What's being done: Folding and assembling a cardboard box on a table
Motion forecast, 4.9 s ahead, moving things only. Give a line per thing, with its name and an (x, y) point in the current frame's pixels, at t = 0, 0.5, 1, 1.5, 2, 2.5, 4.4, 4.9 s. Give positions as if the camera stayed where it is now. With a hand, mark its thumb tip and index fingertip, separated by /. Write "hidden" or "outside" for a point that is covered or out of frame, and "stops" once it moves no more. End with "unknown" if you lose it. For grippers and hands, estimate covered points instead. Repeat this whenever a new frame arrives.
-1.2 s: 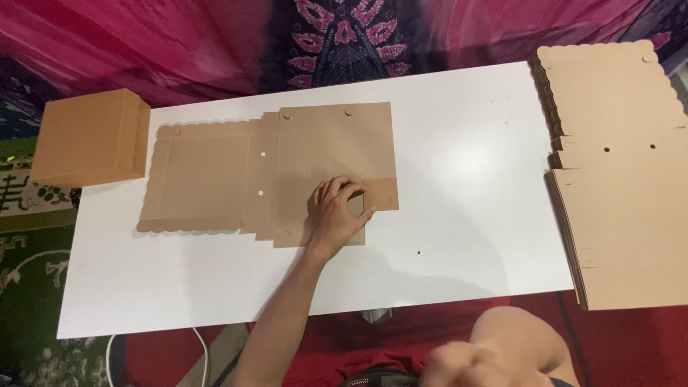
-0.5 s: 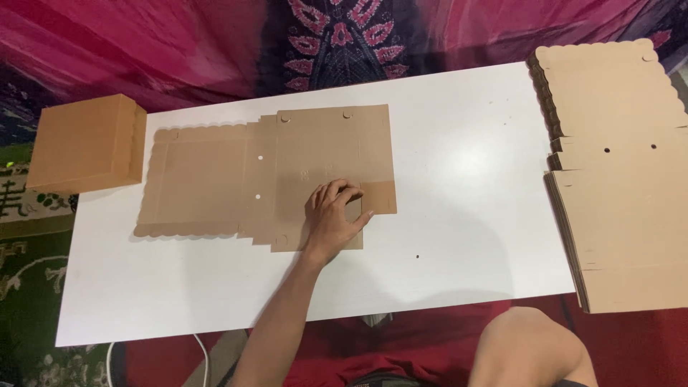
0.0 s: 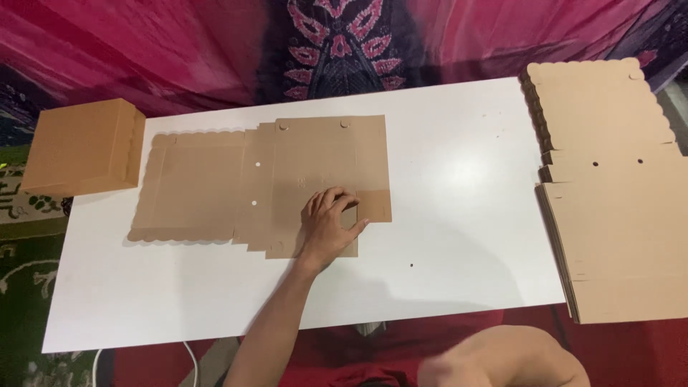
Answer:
right hand: (375, 351)/(409, 355) (367, 219)/(369, 210) (374, 220)/(371, 206) (388, 222)/(375, 208) (376, 224)/(372, 210) (384, 224)/(375, 211) (354, 349)/(363, 362) (367, 217)/(373, 205)

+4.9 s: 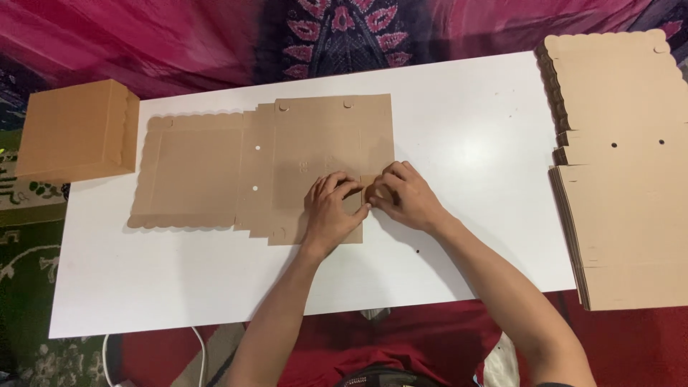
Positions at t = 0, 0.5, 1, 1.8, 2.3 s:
right hand: (372, 202)/(378, 189) (378, 209)/(379, 192) (394, 211)/(384, 194) (384, 209)/(381, 195) (391, 208)/(382, 195)

